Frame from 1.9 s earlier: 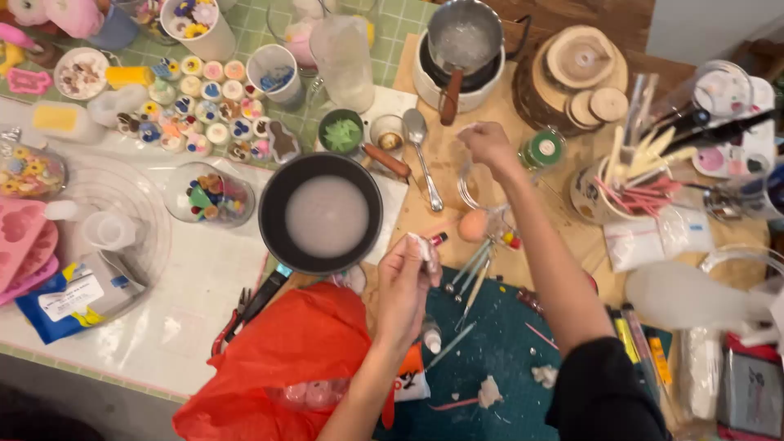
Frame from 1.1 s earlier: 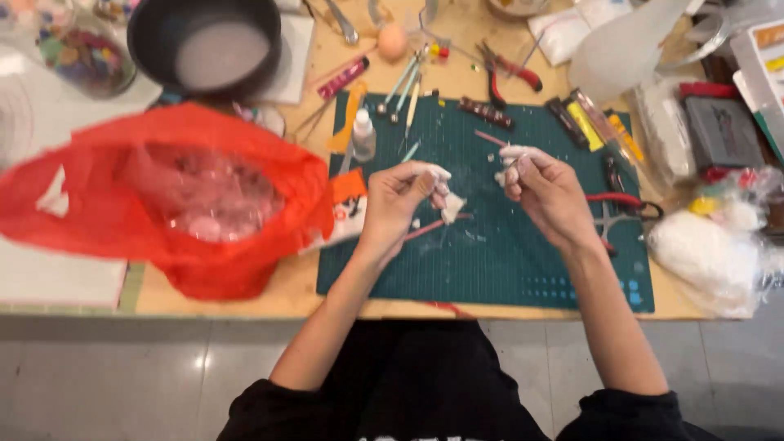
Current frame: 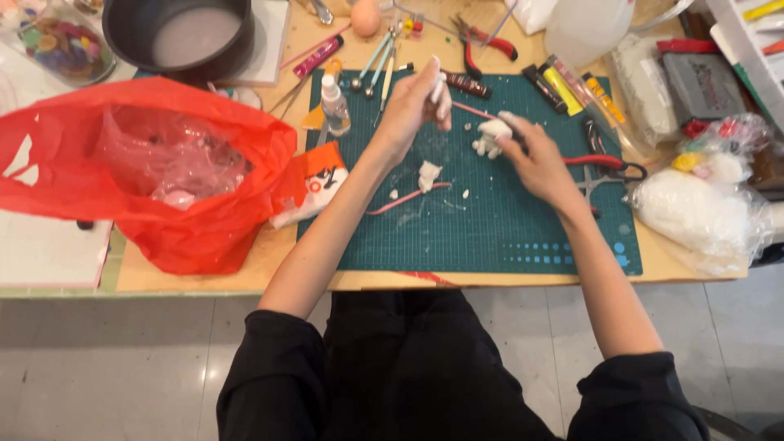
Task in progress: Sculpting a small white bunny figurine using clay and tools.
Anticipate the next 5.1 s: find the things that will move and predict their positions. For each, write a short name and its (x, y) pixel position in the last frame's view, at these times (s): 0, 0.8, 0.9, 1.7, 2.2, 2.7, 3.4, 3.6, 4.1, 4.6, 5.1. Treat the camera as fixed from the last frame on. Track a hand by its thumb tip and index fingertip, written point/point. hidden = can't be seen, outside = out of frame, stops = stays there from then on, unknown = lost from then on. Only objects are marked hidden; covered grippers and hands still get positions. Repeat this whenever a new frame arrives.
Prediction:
white clay bunny figurine: (492, 137) (487, 71) (480, 83) (472, 107) (466, 106) stops
small white clay ear piece: (437, 83) (443, 57) (443, 66) (454, 105) (445, 104) (456, 101) (462, 102) (462, 104) (463, 104) (462, 101) hidden
left hand: (431, 61)/(438, 101) (443, 60)/(449, 59) (442, 68)/(445, 64) (453, 107)/(456, 105) (448, 103)/(448, 108) (452, 105)/(455, 103) (453, 116)/(457, 101) stops
right hand: (501, 140)/(502, 116) (512, 53)/(475, 58) (500, 66)/(468, 72) (495, 92)/(470, 94) (487, 93)/(465, 91) (488, 94)/(464, 93) (482, 99)/(456, 106) (481, 101)/(455, 106) (477, 107)/(455, 109) stops

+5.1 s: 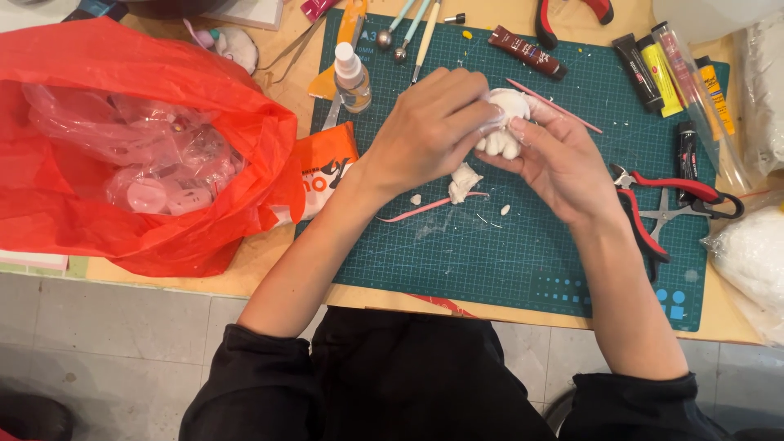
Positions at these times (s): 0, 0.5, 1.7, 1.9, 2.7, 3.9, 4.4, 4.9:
white clay bunny figurine: (505, 123) (503, 126) (498, 132) (500, 132) (503, 127) (531, 100) (499, 110) (494, 114)
small white clay ear piece: (505, 209) (505, 209) (505, 209) (505, 209) (505, 209) (495, 121) (482, 107) (488, 96)
left hand: (484, 130)/(491, 113) (490, 133)/(493, 118) (484, 121)/(491, 106) (486, 127)/(487, 114) (493, 128)/(490, 115) (491, 124)/(492, 123) (483, 111)/(479, 111) (489, 105)/(488, 97)
right hand: (518, 120)/(496, 104) (518, 121)/(491, 106) (521, 124)/(490, 112) (516, 128)/(488, 113) (518, 125)/(494, 106) (579, 82)/(531, 79) (539, 101)/(499, 86) (530, 111)/(494, 95)

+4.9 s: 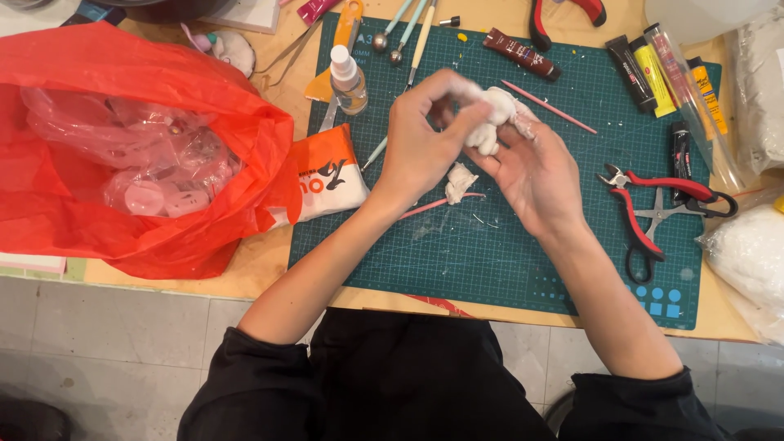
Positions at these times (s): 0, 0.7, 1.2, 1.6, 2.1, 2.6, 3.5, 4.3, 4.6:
small white clay ear piece: (484, 103) (481, 107) (482, 106) (501, 113) (502, 113) hidden hidden hidden hidden
left hand: (485, 111)/(485, 103) (478, 107)/(478, 92) (476, 102)/(477, 102) (497, 119)/(494, 109) (495, 119)/(490, 110) (485, 128)/(499, 113) (483, 131)/(497, 112) (489, 114)/(484, 95) (492, 122)/(494, 101)
right hand: (526, 117)/(491, 102) (541, 105)/(501, 92) (540, 107)/(499, 92) (527, 120)/(492, 96) (507, 127)/(484, 94) (513, 124)/(491, 95) (518, 123)/(494, 91) stops

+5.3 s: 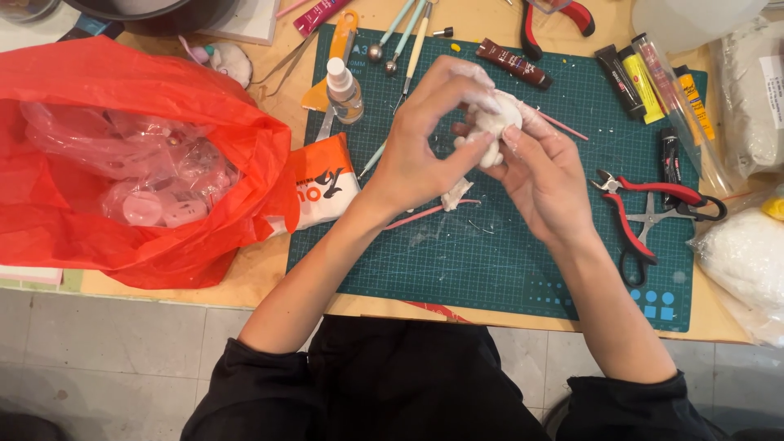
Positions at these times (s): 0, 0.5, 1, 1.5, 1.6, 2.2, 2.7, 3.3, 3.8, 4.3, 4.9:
white clay bunny figurine: (495, 126) (492, 126) (489, 130) (491, 134) (491, 135) (490, 138) (493, 135) (491, 128) (528, 91) (502, 105) (489, 110)
small clear spray bottle: (344, 92) (344, 92) (344, 92) (344, 92) (344, 92) (344, 92) (344, 92) (344, 92) (378, 44) hidden hidden
left hand: (487, 137)/(489, 107) (478, 145)/(491, 121) (482, 149)/(487, 128) (489, 153)/(492, 131) (492, 148)/(493, 128) (475, 130)/(490, 123) (476, 140)/(477, 123) (476, 138)/(482, 121) (391, 71)/(367, 2) (460, 135)/(490, 94) (464, 127)/(498, 91)
right hand: (512, 128)/(486, 97) (512, 130)/(485, 105) (513, 136)/(479, 111) (515, 134)/(479, 110) (523, 126)/(483, 114) (517, 129)/(480, 116) (508, 131)/(479, 118) (511, 131)/(489, 102) (561, 83)/(524, 69) (536, 95)/(507, 78) (521, 98)/(487, 82)

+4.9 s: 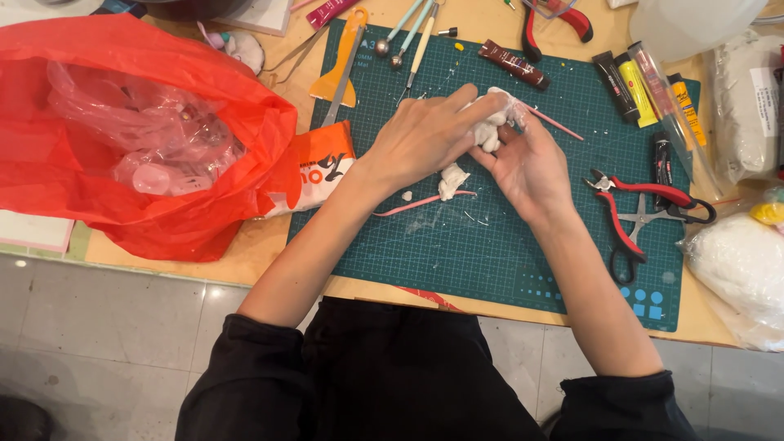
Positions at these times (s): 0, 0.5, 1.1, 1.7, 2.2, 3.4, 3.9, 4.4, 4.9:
white clay bunny figurine: (492, 119) (542, 97) (530, 101) (519, 112) stops
small clear spray bottle: hidden (379, 55) (380, 72) stops
curved pink sculpting tool: (421, 202) (421, 202) (442, 195) (487, 92) (480, 84) (483, 90) (492, 89) (502, 92) (502, 91)
left hand: (469, 132)/(502, 99) (405, 65)/(386, 23) (436, 196)/(435, 183) (488, 93)/(479, 86) (478, 88)/(469, 86) (476, 98)/(471, 95) (476, 104)/(473, 99) (488, 111)/(484, 107) (487, 111)/(480, 110)
right hand: (523, 108)/(492, 93) (576, 89)/(545, 77) (559, 90)/(524, 82) (550, 91)/(513, 83) stops

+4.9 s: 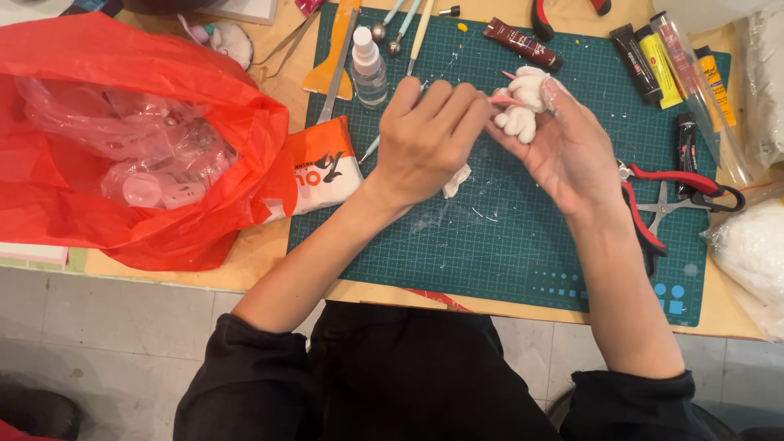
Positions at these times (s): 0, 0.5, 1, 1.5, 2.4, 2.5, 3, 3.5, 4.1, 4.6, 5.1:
white clay bunny figurine: (522, 108) (518, 108) (519, 106) (515, 109) (508, 112) stops
left hand: (482, 109)/(474, 109) (482, 115)/(478, 105) (478, 116)/(472, 110) (477, 117)/(477, 112) (467, 105)/(472, 98) (460, 103)/(469, 94) (463, 106)/(473, 89) (474, 106)/(478, 91) (456, 101)/(468, 86) (453, 98)/(462, 87) (462, 99)/(470, 91)

